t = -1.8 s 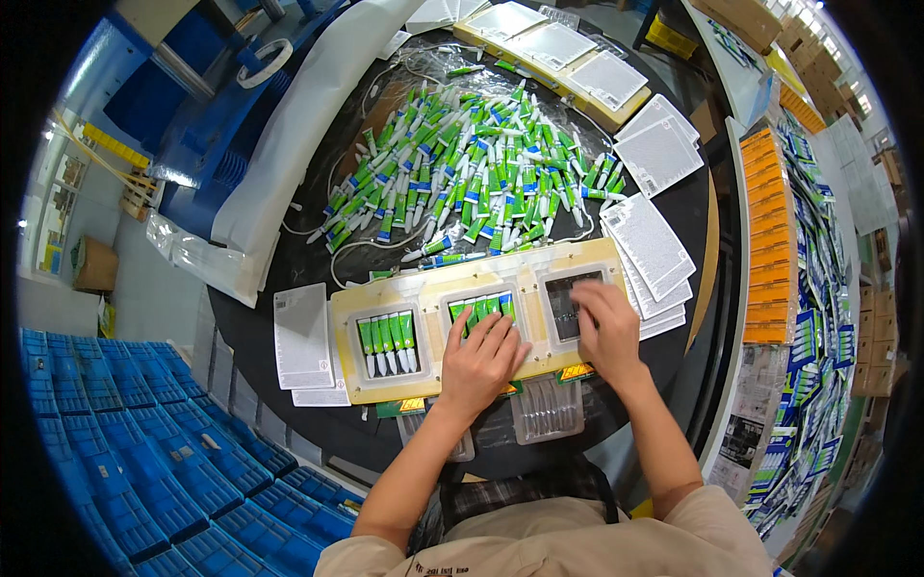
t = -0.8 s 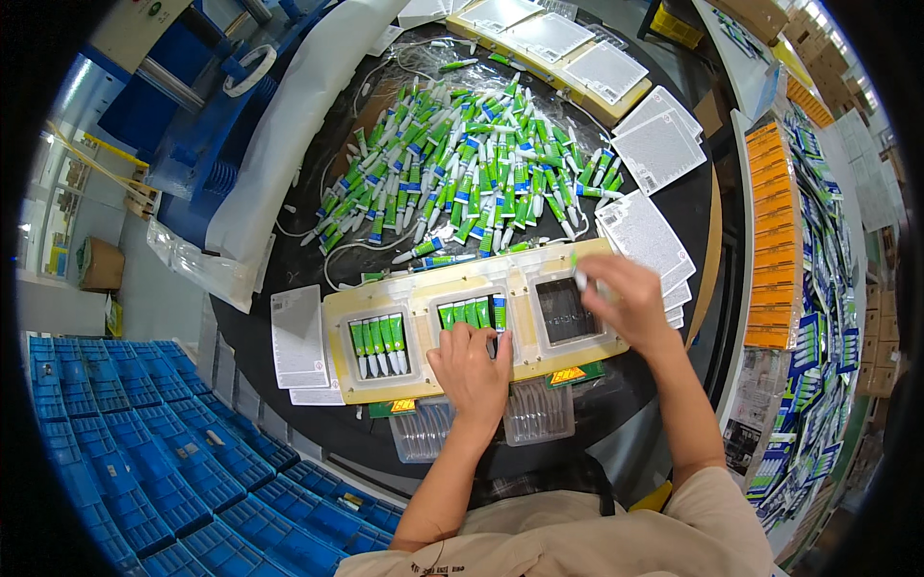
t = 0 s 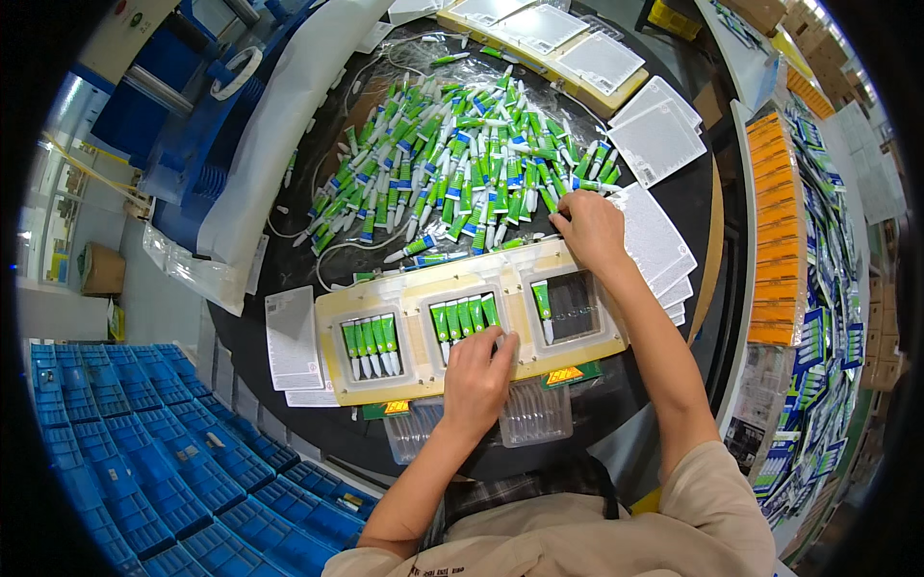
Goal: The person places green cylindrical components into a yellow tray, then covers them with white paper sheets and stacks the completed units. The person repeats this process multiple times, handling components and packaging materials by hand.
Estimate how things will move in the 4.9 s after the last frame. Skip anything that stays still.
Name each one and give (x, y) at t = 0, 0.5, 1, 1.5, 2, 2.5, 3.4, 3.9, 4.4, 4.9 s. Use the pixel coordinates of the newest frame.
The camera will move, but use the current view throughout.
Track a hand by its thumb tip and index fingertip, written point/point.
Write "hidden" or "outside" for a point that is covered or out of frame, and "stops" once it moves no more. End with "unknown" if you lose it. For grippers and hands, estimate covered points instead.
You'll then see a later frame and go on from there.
green glue tube: (552, 205) (565, 308) (555, 302) stops
green glue tube: hidden (560, 190) (558, 188) (578, 296) (569, 306) (577, 297) stops
green glue tube: (413, 248) (413, 248) (421, 247) (456, 256) (547, 324) (562, 290) (567, 299) stops
green glue tube: hidden hidden hidden hidden hidden hidden (618, 277) (587, 290) (591, 300) (591, 300)
white backing card: (648, 232) (648, 232) (648, 232) (648, 232) (648, 232) (648, 232) (648, 232) (648, 232) (638, 234) (626, 243)
white backing card: (292, 339) (292, 339) (292, 339) (292, 339) (292, 339) (292, 339) (292, 339) (292, 339) (292, 339) (307, 328)
left hand: (503, 360)/(511, 335) (514, 372)/(504, 319) (417, 260)/(407, 246) (442, 271)/(446, 248) (548, 322)/(550, 307) (583, 335)/(584, 308) (574, 359)/(564, 309) (578, 356)/(573, 303) (405, 328)/(378, 300) (308, 358)/(277, 338)
right hand: (558, 217)/(567, 215) (578, 330)/(577, 314) (555, 207)/(570, 198) (580, 309)/(587, 292) (566, 316)/(572, 303) (618, 299)/(618, 291) (632, 288)/(633, 276) (591, 325)/(591, 305) (643, 265)/(674, 227) (663, 260)/(668, 234)

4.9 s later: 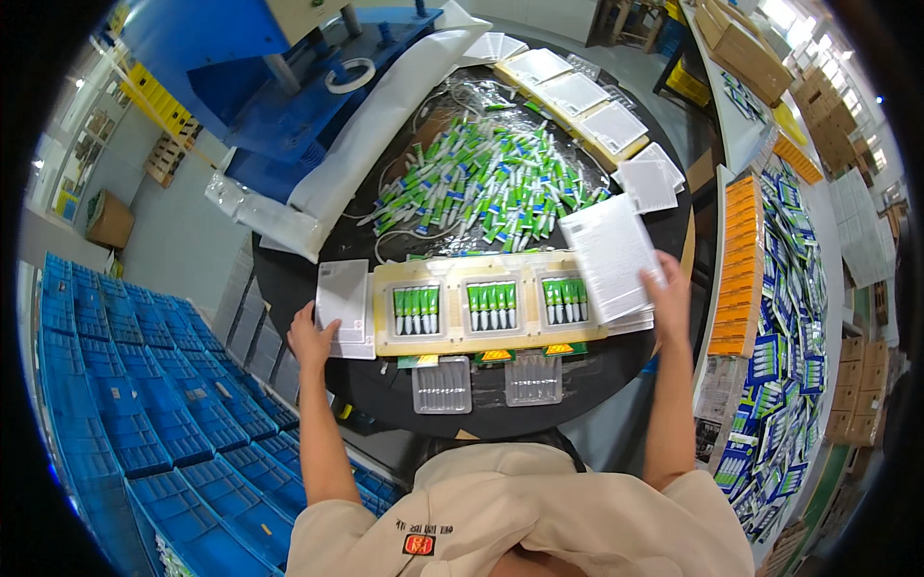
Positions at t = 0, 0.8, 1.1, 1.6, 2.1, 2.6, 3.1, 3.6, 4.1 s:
white backing card: (612, 258) (494, 311) stops
white backing card: (342, 300) (345, 295) (378, 298) (416, 319) (413, 301) (414, 311) stops
white backing card: hidden (625, 274) (625, 274) (620, 271) (574, 310) (565, 305) stops
left hand: (338, 326)/(312, 304) (351, 335)/(345, 310) (375, 349)/(375, 319) (421, 368)/(431, 337) (456, 338)/(436, 293) (451, 329)/(438, 286) (445, 320)/(444, 282) (440, 320)/(440, 285) (441, 322)/(439, 290)
right hand: (639, 276)/(644, 258) (497, 335)/(511, 310) (539, 317)/(549, 290) (644, 306)/(633, 278) (588, 346)/(583, 318) (568, 349)/(565, 322) (538, 326)/(544, 283) (531, 314)/(540, 278) (531, 317)/(541, 280)

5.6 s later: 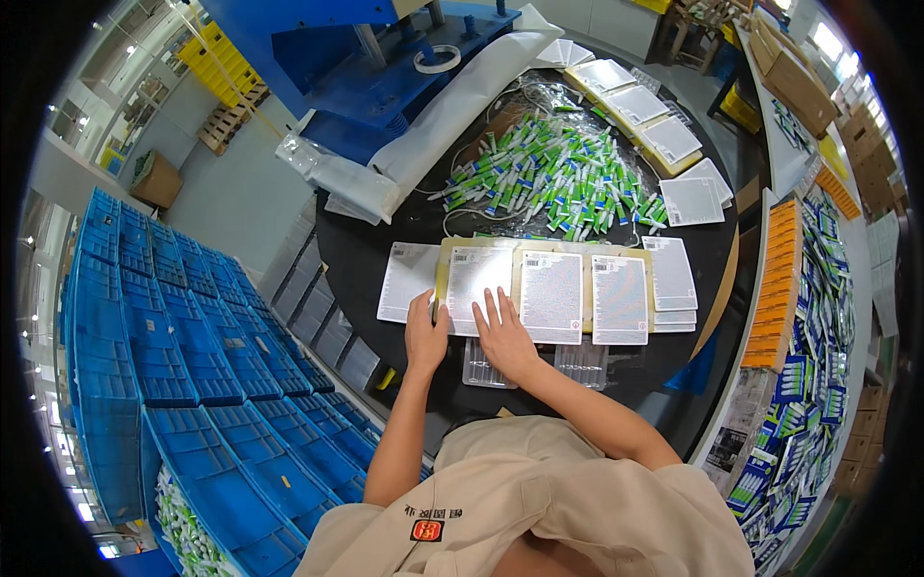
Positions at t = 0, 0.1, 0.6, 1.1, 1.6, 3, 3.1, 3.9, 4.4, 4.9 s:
white backing card: (478, 288) (479, 289) (476, 293) (477, 295) (463, 293) (385, 219) (385, 219) hidden hidden hidden
sealed glue blister pack: (638, 104) (638, 104) (638, 104) (638, 104) (638, 104) (638, 104) (638, 104) (558, 290) (618, 290) (622, 272)
sealed glue blister pack: (671, 140) (671, 140) (671, 140) (671, 140) (671, 140) (671, 140) (671, 140) (671, 140) (477, 292) (468, 283)
sealed glue blister pack: (603, 75) (603, 75) (603, 75) (603, 75) (603, 75) (603, 75) (603, 75) (603, 75) (613, 170) (611, 262)
left hand: (442, 309)/(430, 293) (445, 305)/(436, 288) (442, 308)/(443, 298) (463, 302)/(456, 279) (478, 308)/(469, 277) (386, 401)/(402, 398) (395, 403)/(413, 400) (322, 300)/(342, 291) (475, 335)/(465, 294) (490, 339)/(507, 309)
right hand: (485, 333)/(476, 302) (485, 333)/(479, 302) (488, 334)/(482, 305) (475, 349)/(481, 302) (519, 323)/(527, 281) (605, 413)/(597, 419) (599, 422)/(592, 428) (536, 340)/(544, 310) (596, 337)/(603, 312) (615, 304)/(617, 292)

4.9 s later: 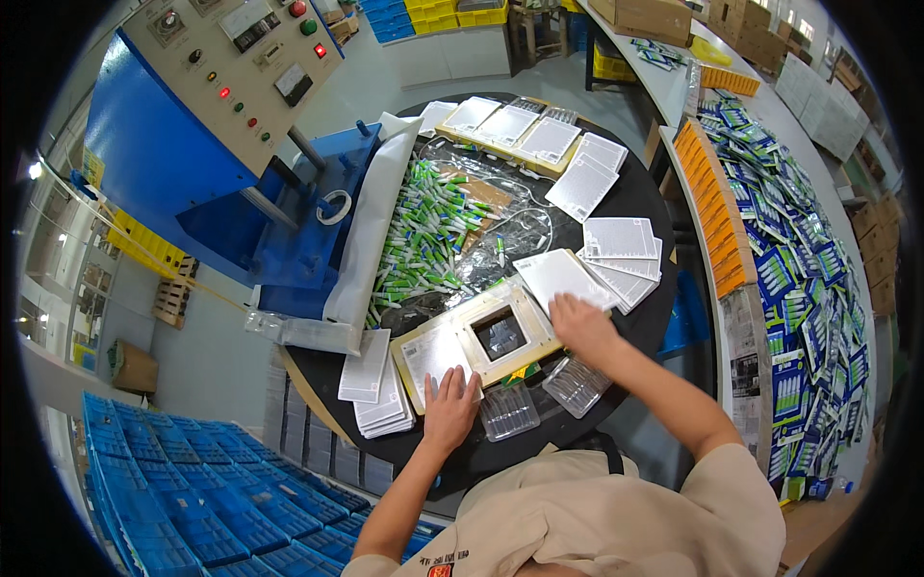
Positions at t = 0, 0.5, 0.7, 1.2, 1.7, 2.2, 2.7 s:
sealed glue blister pack: (566, 284) (509, 356) (544, 291) hidden hidden hidden hidden
sealed glue blister pack: (437, 364) (470, 318) (499, 306) hidden hidden hidden hidden
sealed glue blister pack: (556, 278) (515, 371) (548, 319) hidden hidden hidden hidden
clear plastic blister tray: (508, 411) (508, 411) (508, 411) (500, 412) (498, 407) (504, 412) (443, 364)
clear plastic blister tray: (576, 385) (576, 385) (576, 385) (576, 385) (561, 379) (549, 385) (500, 335)
left hand: (474, 404)/(475, 373) (469, 336)/(473, 315) (510, 311)/(505, 278) (510, 443)/(504, 436) (496, 433)/(497, 433) (496, 444)/(494, 441) (450, 390)/(451, 385)
right hand: (564, 321)/(560, 310) (558, 330)/(542, 321) (606, 289)/(599, 277) (764, 248)/(760, 239) (568, 403)/(568, 396) (563, 399)/(557, 393) (517, 361)/(515, 356)

